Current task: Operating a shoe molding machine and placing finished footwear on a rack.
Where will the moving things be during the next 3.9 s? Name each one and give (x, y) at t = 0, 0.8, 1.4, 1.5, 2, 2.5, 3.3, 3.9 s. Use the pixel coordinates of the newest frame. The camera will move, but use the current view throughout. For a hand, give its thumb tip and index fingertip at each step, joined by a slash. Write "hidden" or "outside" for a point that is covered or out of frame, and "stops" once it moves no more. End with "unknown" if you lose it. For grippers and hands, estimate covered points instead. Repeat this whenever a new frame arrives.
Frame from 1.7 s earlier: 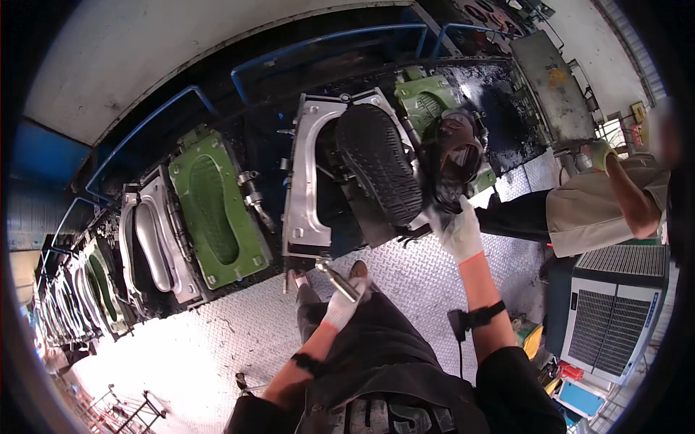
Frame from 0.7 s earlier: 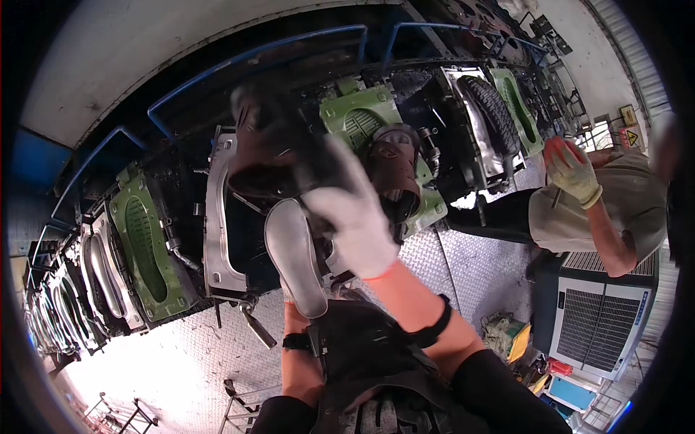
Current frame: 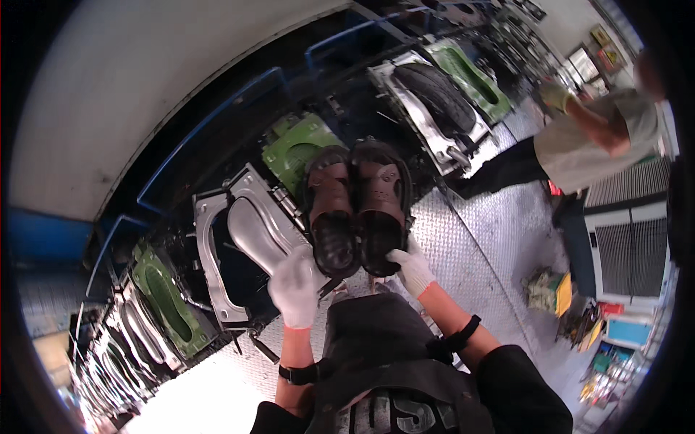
brown sandal with black sole: (331, 212) (483, 340) outside outside hidden hidden hidden hidden
brown sandal with black sole: (380, 206) (444, 361) outside outside hidden hidden hidden hidden
brown sandal with black sole: (434, 98) (434, 98) (434, 98) (434, 98) (434, 98) (434, 98) (399, 149) (389, 140)
left hand: (303, 259)/(294, 247) (452, 362)/(472, 352) outside outside outside (433, 318)/(435, 309) (409, 214)/(400, 203) (374, 190)/(377, 181)
right hand: (390, 254)/(393, 233) (382, 371)/(387, 355) (309, 417)/(311, 414) (304, 425)/(306, 420) (345, 427)/(355, 425) (421, 369)/(425, 356) (434, 202)/(439, 165) (409, 185)/(414, 142)

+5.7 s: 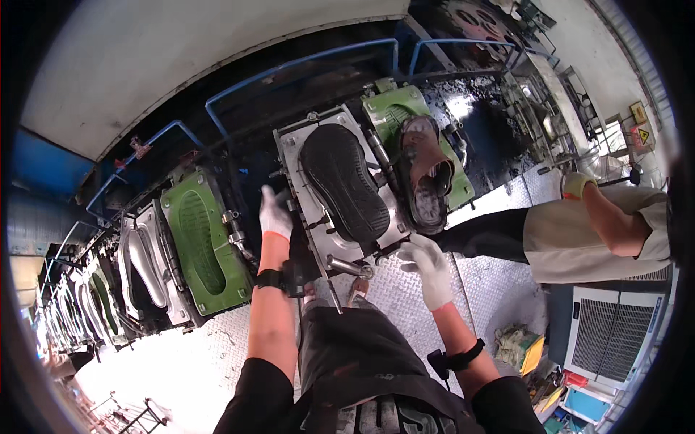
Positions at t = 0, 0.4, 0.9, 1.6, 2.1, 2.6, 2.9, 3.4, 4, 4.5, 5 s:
brown sandal with black sole: (424, 174) (424, 174) (424, 174) (424, 174) (424, 174) (429, 168) (503, 282) outside outside outside outside
brown sandal with black sole: (345, 182) (345, 182) (318, 175) (362, 104) (439, 170) (451, 213) (486, 327) outside outside hidden outside
silver shoe last: hidden hidden hidden (322, 237) (335, 169) hidden hidden hidden hidden hidden hidden
silver hinged mold half with handle: (307, 201) (286, 205) (254, 193) (254, 193) (254, 193) hidden hidden hidden hidden hidden hidden
left hand: (272, 188)/(287, 187) (305, 282)/(322, 283) (321, 254)/(323, 245) (315, 238)/(323, 234) (367, 209)/(362, 199) (423, 205)/(407, 202) (472, 295)/(472, 292) outside outside outside outside
right hand: (417, 250)/(414, 237) (336, 234)/(340, 187) (337, 236)/(334, 190) (403, 159)/(397, 122) (443, 212)/(442, 196) (449, 271)/(444, 241) (443, 344)/(441, 330) outside outside unknown

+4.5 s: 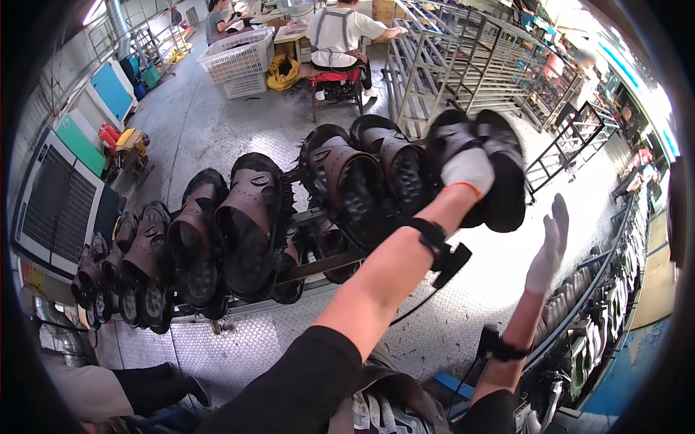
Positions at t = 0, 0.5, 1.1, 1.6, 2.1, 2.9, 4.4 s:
brown sandal with black sole: (453, 150) (402, 162) (377, 182) (377, 182) (377, 182) (377, 182) hidden
brown sandal with black sole: (501, 168) (448, 171) (426, 178) (426, 178) (426, 178) (426, 178) hidden
dark metal shoe rack: (293, 266) (293, 266) (293, 266) (264, 262) (291, 263) (335, 245) hidden
gray metal shoe rack: (418, 76) (418, 76) (418, 76) (418, 76) (418, 76) (418, 76) (164, 310)
left hand: (484, 158)/(474, 150) (445, 177)/(438, 178) (192, 341)/(199, 345) (112, 312)/(104, 301) (114, 317)/(115, 305) (203, 316)/(199, 304) (165, 268)/(167, 276)
right hand: (555, 222)/(562, 200) (457, 190)/(463, 164) (507, 232)/(509, 221) (333, 270)/(357, 254) (384, 247)/(381, 234) (381, 250)/(392, 231) (217, 242)/(225, 228)

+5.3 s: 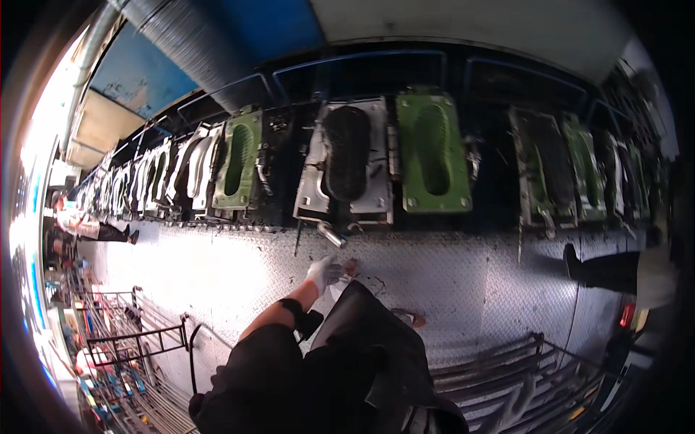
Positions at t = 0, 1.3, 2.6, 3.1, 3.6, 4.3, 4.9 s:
brown sandal with black sole: (346, 152) (344, 145) (579, 167) (590, 174) stops
brown sandal with black sole: (548, 161) (548, 161) (548, 161) (548, 161) (550, 158) (564, 133) (598, 193)
silver shoe last: hidden hidden hidden hidden hidden (497, 223) (509, 172)
green hinged mold half with handle: (527, 168) (527, 168) (527, 168) (526, 162) (520, 136) stops
left hand: (334, 255)/(341, 262) (344, 188)/(346, 182) (299, 205)/(310, 209) (495, 246)/(504, 252) (490, 247)/(490, 239) (504, 196)/(507, 198) (507, 174)/(503, 175)
right hand: (519, 392)/(528, 380) (333, 199)/(333, 155) (601, 199)/(592, 180) (606, 220)/(603, 216) (547, 208)/(551, 175) (563, 170)/(569, 142) (603, 228)/(600, 222)

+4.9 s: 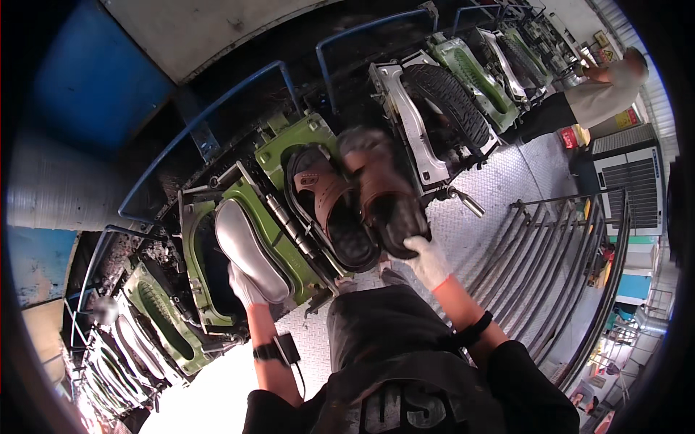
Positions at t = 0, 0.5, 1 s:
brown sandal with black sole: (329, 208) (322, 171) (590, 262)
brown sandal with black sole: (382, 193) (346, 193) (569, 302)
silver shoe last: (250, 250) (266, 254) hidden
left hand: (243, 264)/(247, 257) (344, 189)/(340, 185) (573, 287)/(575, 277)
right hand: (414, 237)/(413, 219) (392, 255)/(384, 243) (474, 282)/(477, 274)

